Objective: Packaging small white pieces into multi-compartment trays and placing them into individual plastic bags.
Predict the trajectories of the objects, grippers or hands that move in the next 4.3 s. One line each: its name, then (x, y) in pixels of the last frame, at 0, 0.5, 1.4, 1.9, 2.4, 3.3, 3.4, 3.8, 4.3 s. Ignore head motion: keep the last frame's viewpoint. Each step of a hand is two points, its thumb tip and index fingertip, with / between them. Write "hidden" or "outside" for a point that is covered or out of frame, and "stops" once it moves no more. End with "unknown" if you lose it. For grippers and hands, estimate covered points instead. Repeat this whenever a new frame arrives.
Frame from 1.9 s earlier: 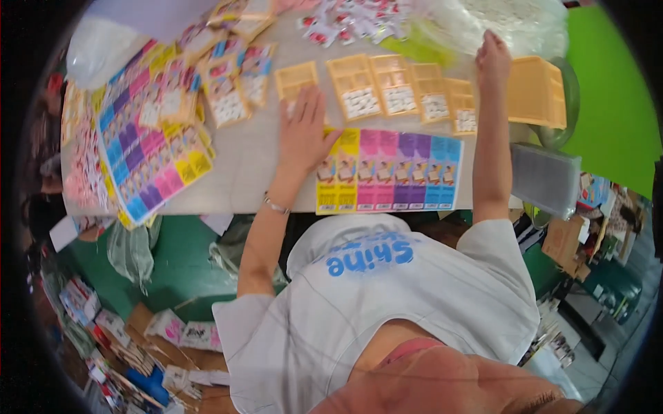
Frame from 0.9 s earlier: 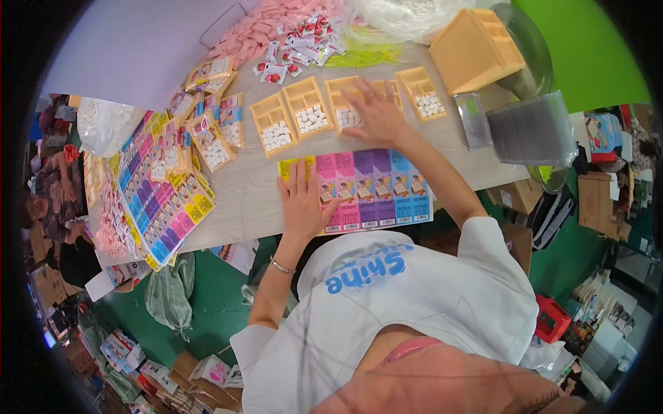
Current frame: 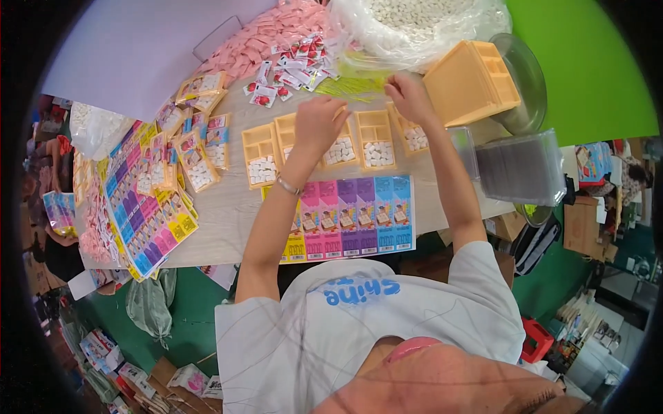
thin green plastic stick: (390, 85) (376, 113) hidden hidden hidden hidden hidden hidden hidden
thin green plastic stick: hidden hidden hidden (374, 95) (327, 123) hidden hidden hidden hidden
left hand: (351, 116)/(337, 98) (377, 117)/(374, 118) (364, 116)/(359, 114) (364, 91)/(359, 91) (308, 122)/(305, 120) (295, 122)/(293, 119) (295, 123)/(294, 119) (259, 155)/(255, 142) (270, 164)/(254, 148)
right hand: (386, 88)/(387, 88) (380, 122)/(380, 123) (381, 84)/(386, 83) (378, 97)/(380, 96) (332, 120)/(336, 118) (357, 91)/(360, 88) (365, 85)/(370, 83) (376, 81)/(383, 80) (269, 135)/(270, 131)

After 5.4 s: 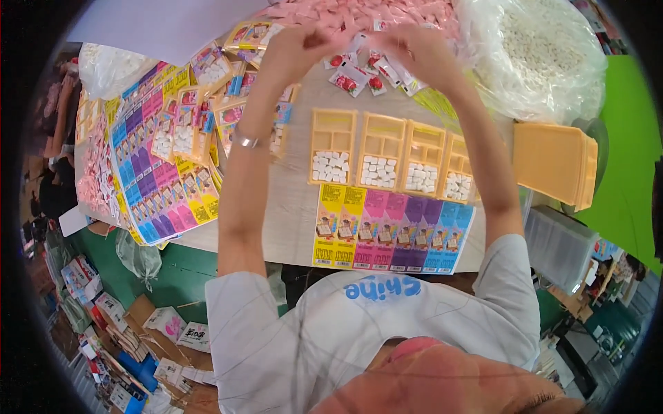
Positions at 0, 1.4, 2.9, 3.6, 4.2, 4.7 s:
pink candy packet: (337, 39) (339, 117) stops
pink candy packet: (375, 40) (385, 130) stops
left hand: (339, 46)/(328, 43) (341, 20)/(331, 12) (348, 26)/(331, 21) (435, 166)/(443, 128) (390, 118)/(380, 93) (369, 79)/(365, 75)
right hand: (388, 46)/(386, 40) (435, 132)/(437, 125) (373, 19)/(373, 15) (503, 146)/(505, 143) (475, 126)/(475, 121) (390, 73)/(394, 68)

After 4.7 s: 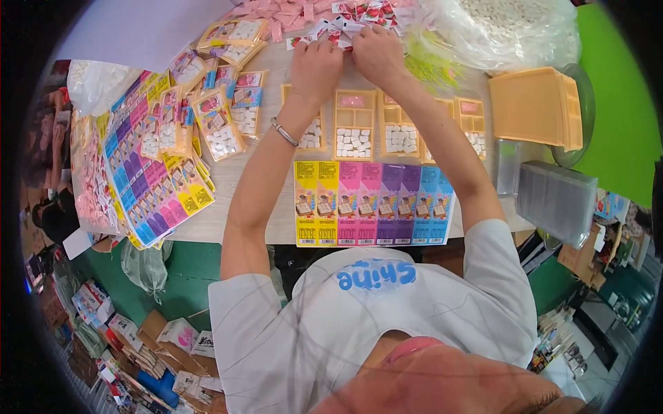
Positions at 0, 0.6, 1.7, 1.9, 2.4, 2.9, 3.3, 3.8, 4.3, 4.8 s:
strawberry sachet: hidden (415, 87) (470, 106) stops
strawberry sachet: hidden (381, 103) (406, 127) (420, 133) (441, 106) stops
strawberry sachet: hidden hidden hidden hidden hidden hidden (363, 32) (400, 97) stops
strawberry sachet: hidden hidden hidden hidden hidden hidden (309, 57) (329, 69) (362, 120) (356, 102)
left hand: (335, 58)/(332, 54) (371, 89)/(376, 87) (393, 124)/(395, 117) (407, 130)/(408, 123) (413, 117)/(420, 106) (341, 72)/(339, 66) (307, 67)/(305, 57) (323, 71)/(318, 60) (353, 120)/(352, 117) (349, 108)/(351, 113)
right hand: (357, 50)/(360, 45) (410, 93)/(400, 84) (470, 102)/(470, 98) (440, 123)/(434, 123) (445, 104)/(442, 100) (419, 68)/(422, 61) (362, 30)/(361, 25) (406, 94)/(405, 92) (366, 116)/(365, 116) (367, 102)/(366, 108)

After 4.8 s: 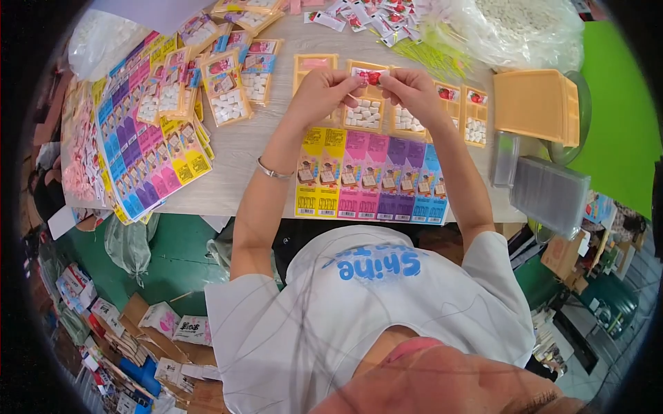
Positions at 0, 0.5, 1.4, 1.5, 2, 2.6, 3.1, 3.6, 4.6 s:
left hand: (362, 82)/(362, 88) (330, 95)/(319, 63) (325, 93)/(304, 58) (327, 93)/(309, 58) (323, 103)/(315, 65) (399, 173)/(398, 138) (404, 174)/(405, 151) (402, 174)/(405, 158) (446, 129)/(450, 129)
right hand: (379, 78)/(377, 85) (376, 62)/(387, 65) (330, 72)/(329, 65) (332, 72)/(330, 65) (481, 107)/(493, 92) (574, 194)/(571, 191) (573, 194)/(570, 190) (572, 196)/(570, 192) (479, 140)/(473, 141)

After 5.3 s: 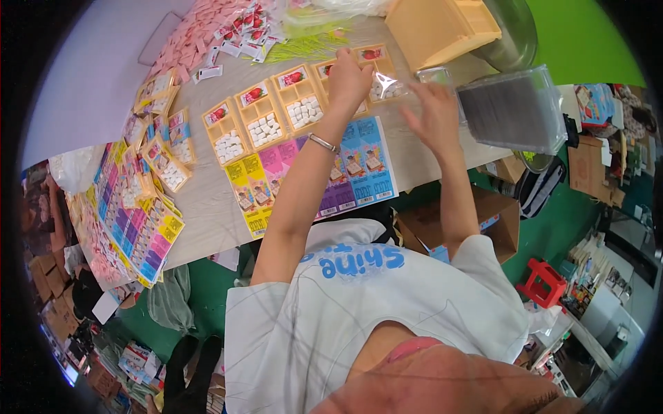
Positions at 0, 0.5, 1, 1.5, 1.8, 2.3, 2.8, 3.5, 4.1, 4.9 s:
clear plastic lid: hidden (452, 118) (459, 120) (465, 123) (458, 114) (367, 126) (339, 86) stops
clear plastic lid: hidden hidden hidden hidden hidden hidden hidden (439, 92) (438, 92) (301, 97)
left hand: (370, 64)/(343, 49) (372, 66)/(344, 56) (408, 85)/(399, 54) (408, 90)/(387, 44) (403, 95)/(388, 45) (357, 122)/(354, 115) (334, 88)/(312, 71) (369, 109)/(353, 73) (345, 153)/(336, 124) (294, 98)/(268, 83)
right hand: (410, 101)/(414, 90) (450, 142)/(449, 139) (470, 149)/(471, 145) (469, 146)/(465, 142) (466, 136)/(464, 131) (384, 117)/(379, 113) (359, 88)/(365, 79) (435, 107)/(442, 105) (435, 102)/(435, 105) (319, 96)/(327, 96)

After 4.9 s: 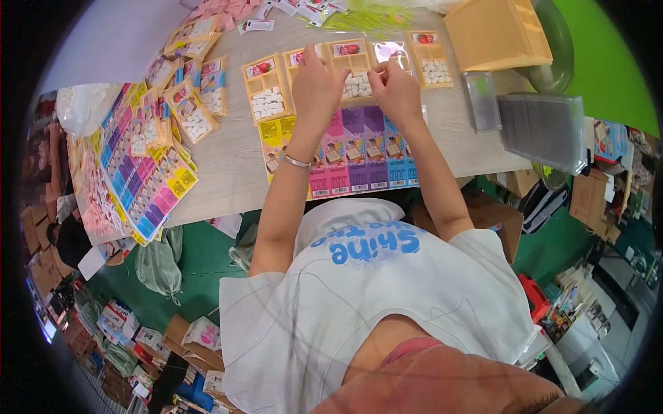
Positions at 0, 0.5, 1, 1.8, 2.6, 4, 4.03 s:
clear plastic lid: hidden (478, 91) (479, 94) (460, 91) (309, 74) stops
left hand: (345, 69)/(321, 48) (382, 79)/(359, 46) (380, 111)/(363, 76) (386, 130)/(373, 94) (341, 86)/(325, 55) (370, 121)/(367, 98) (375, 118)/(371, 94)
right hand: (370, 73)/(377, 75) (468, 97)/(476, 92) (470, 106)/(471, 106) (455, 107)/(447, 108) (462, 93)/(472, 86) (485, 102)/(489, 104) (487, 100)/(491, 101)

